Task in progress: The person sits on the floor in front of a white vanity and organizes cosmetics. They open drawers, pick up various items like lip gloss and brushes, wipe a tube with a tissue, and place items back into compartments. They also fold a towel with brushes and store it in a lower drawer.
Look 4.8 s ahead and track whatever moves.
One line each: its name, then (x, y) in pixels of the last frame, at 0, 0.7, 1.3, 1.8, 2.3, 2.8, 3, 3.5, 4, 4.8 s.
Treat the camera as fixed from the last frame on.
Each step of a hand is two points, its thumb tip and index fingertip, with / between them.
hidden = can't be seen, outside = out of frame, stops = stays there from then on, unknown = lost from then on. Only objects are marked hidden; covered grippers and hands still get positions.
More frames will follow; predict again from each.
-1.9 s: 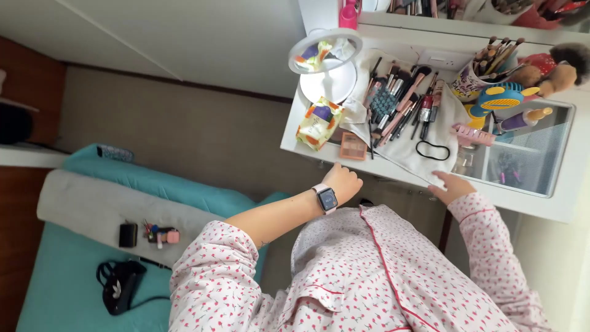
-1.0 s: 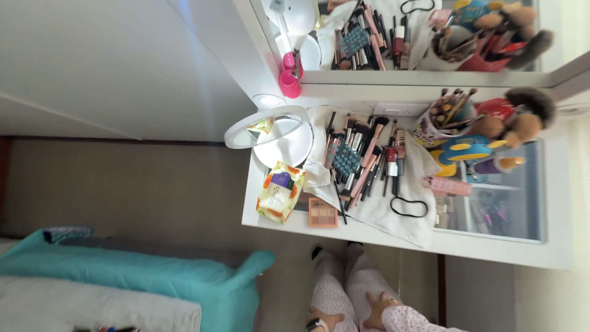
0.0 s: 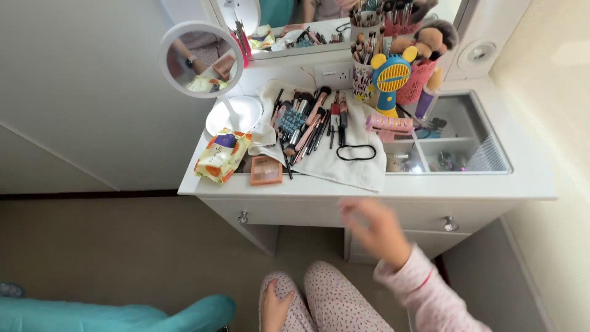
pink striped hair claw clip: (389, 124) (380, 183) (421, 229) (431, 275) (504, 278) (551, 306) (557, 311) (525, 296) (475, 272) (474, 284)
white drawer with crystal knobs: (348, 214) (337, 271) (343, 281) (342, 326) outside stops
shallow white divided makeup drawer: (417, 152) (417, 152) (417, 152) (417, 152) (417, 152) (348, 259) (356, 273) (366, 309) (354, 314) (345, 309)
left hand: (294, 294)/(274, 279) (260, 290)/(251, 271) (243, 304)/(241, 296) outside outside (349, 271)/(337, 244) (350, 301)/(336, 262) outside outside outside
right hand: (346, 219)/(342, 205) (388, 190)/(390, 177) (414, 241)/(423, 221) (424, 287)/(428, 264) (496, 286)/(505, 259) outside/(577, 293) outside/(576, 287) (533, 313)/(554, 294) (479, 285)/(488, 276) (472, 283)/(478, 277)

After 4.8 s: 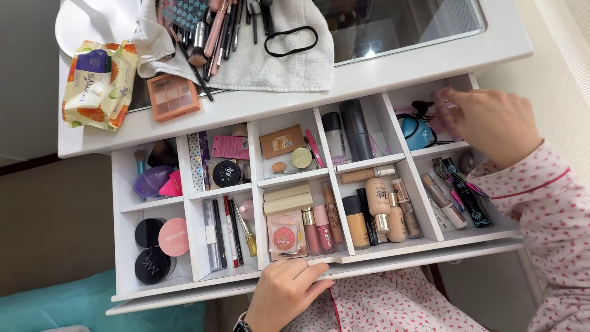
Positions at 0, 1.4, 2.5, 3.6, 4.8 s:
black hair tie: (291, 41) (350, 103) (410, 111) hidden (414, 111)
concealer tube with dark grey cap: outside outside outside outside (324, 7)
left hand: (331, 286)/(322, 268) (283, 280)/(279, 274) (294, 261)/(297, 255) (282, 284)/(284, 278) (294, 265)/(297, 259)
right hand: (444, 110)/(451, 101) (392, 105)/(381, 95) (441, 117)/(434, 106) (311, 136)/(300, 116) outside

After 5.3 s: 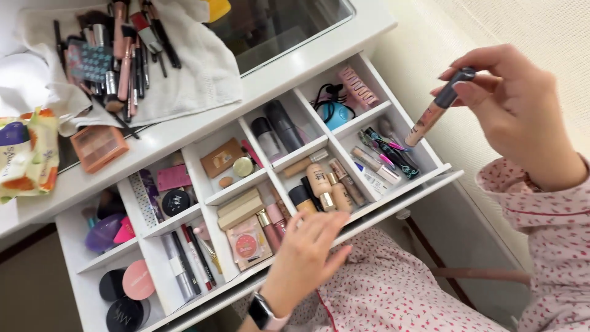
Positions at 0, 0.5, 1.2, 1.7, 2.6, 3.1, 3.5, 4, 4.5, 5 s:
concealer tube with dark grey cap: (439, 107) (513, 137) (459, 157) (441, 159) (425, 166) (437, 171) (396, 174) (393, 160) (389, 165) (389, 165)
concealer tube with pale cap: (376, 165) (408, 180) (395, 154) (333, 166) (360, 186) stops
left hand: (347, 245)/(346, 217) (399, 177)/(399, 169) (408, 154)/(401, 144) (329, 146)/(329, 141) (365, 175)/(357, 163) (344, 186)/(349, 164) (335, 272)/(338, 261) (340, 263)/(341, 255) (333, 262)/(333, 254) (332, 267)/(332, 258)
right hand: (470, 80)/(468, 61) (527, 114)/(500, 105) (427, 173)/(432, 132) (419, 162)/(419, 139) (408, 169)/(404, 148) (432, 141)/(429, 128) (372, 158)/(378, 148) (394, 167)/(397, 149) (398, 169)/(400, 160) (382, 182)/(373, 167)

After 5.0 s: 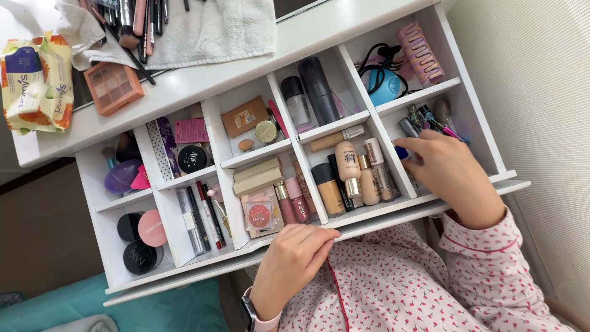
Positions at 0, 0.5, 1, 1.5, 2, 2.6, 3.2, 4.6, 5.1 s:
shallow white divided makeup drawer: (272, 155) (272, 155) (272, 155) (267, 151) (271, 116) (255, 117) stops
small white tube with blue cap: (404, 156) (433, 146) (439, 140) (429, 152) (412, 173) (436, 175) (415, 185) stops
left hand: (330, 245)/(332, 236) (330, 245)/(332, 235) (332, 247)/(330, 233) (309, 226)/(301, 214) (285, 148)/(288, 142) (262, 261)/(259, 246) (264, 247)/(264, 237) (261, 241)/(258, 235) (254, 237)/(253, 234)
right hand: (404, 162)/(397, 143) (442, 138)/(443, 126) (451, 145)/(455, 127) (450, 152)/(462, 137) (434, 172)/(430, 153) (451, 177)/(443, 168) (469, 168)/(454, 149) (249, 50)/(245, 42) (223, 64)/(229, 61)

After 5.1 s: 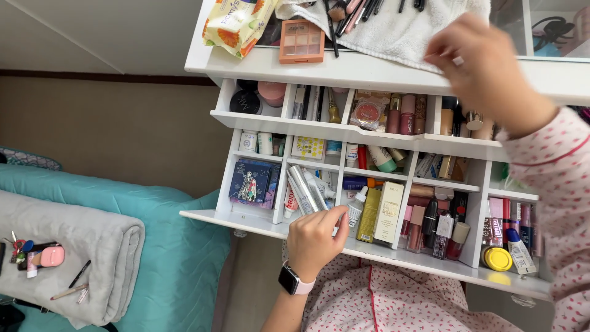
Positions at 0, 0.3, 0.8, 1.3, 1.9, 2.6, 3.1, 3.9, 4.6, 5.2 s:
orange eyeshadow palette: (301, 41) (301, 41) (301, 41) (301, 41) (301, 41) (301, 41) (301, 41) (330, 8) (327, 77) (316, 174)
left hand: (346, 214)/(345, 211) (342, 206)/(339, 204) (273, 275)/(268, 273) (317, 300)/(307, 295) (342, 205)/(328, 196) (353, 213)/(353, 203) (318, 219)/(321, 209) (271, 254)/(272, 247) (273, 244)/(282, 240) (303, 192)/(319, 172)
right hand: (430, 57)/(436, 58) (223, 258)/(221, 253) outside outside (156, 310)/(128, 324) (456, 165)/(438, 140) (461, 158)/(444, 148) (337, 43)/outside (336, 112)/(312, 41) (333, 203)/(312, 143)

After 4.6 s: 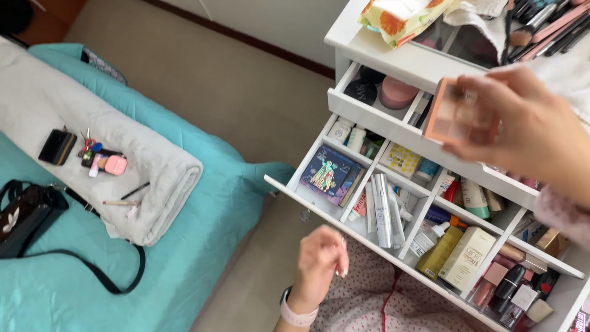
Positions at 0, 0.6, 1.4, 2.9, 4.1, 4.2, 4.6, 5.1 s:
white drawer with crystal knobs: (442, 238) (442, 238) (442, 238) (452, 237) (490, 217) (489, 217) (487, 220) (480, 227)
shallow white divided makeup drawer: (479, 157) (479, 157) (479, 157) (479, 157) (520, 167) (522, 168) (520, 172) (511, 182)
orange eyeshadow palette: (463, 114) (409, 201) (331, 183) (389, 127) stops
left hand: (334, 248)/(341, 247) (386, 211)/(403, 199) (327, 232)/(332, 226) (409, 233)/(409, 228) (441, 180)/(446, 143) (441, 180)/(445, 143) (443, 179)/(443, 144) (432, 175)/(434, 162)
right hand: (453, 150)/(466, 76) (413, 234)/(420, 169) (336, 207)/(348, 183) outside/(453, 277) (512, 268)/(546, 220) (510, 268)/(547, 220) (512, 269)/(548, 228) (513, 270)/(545, 242)

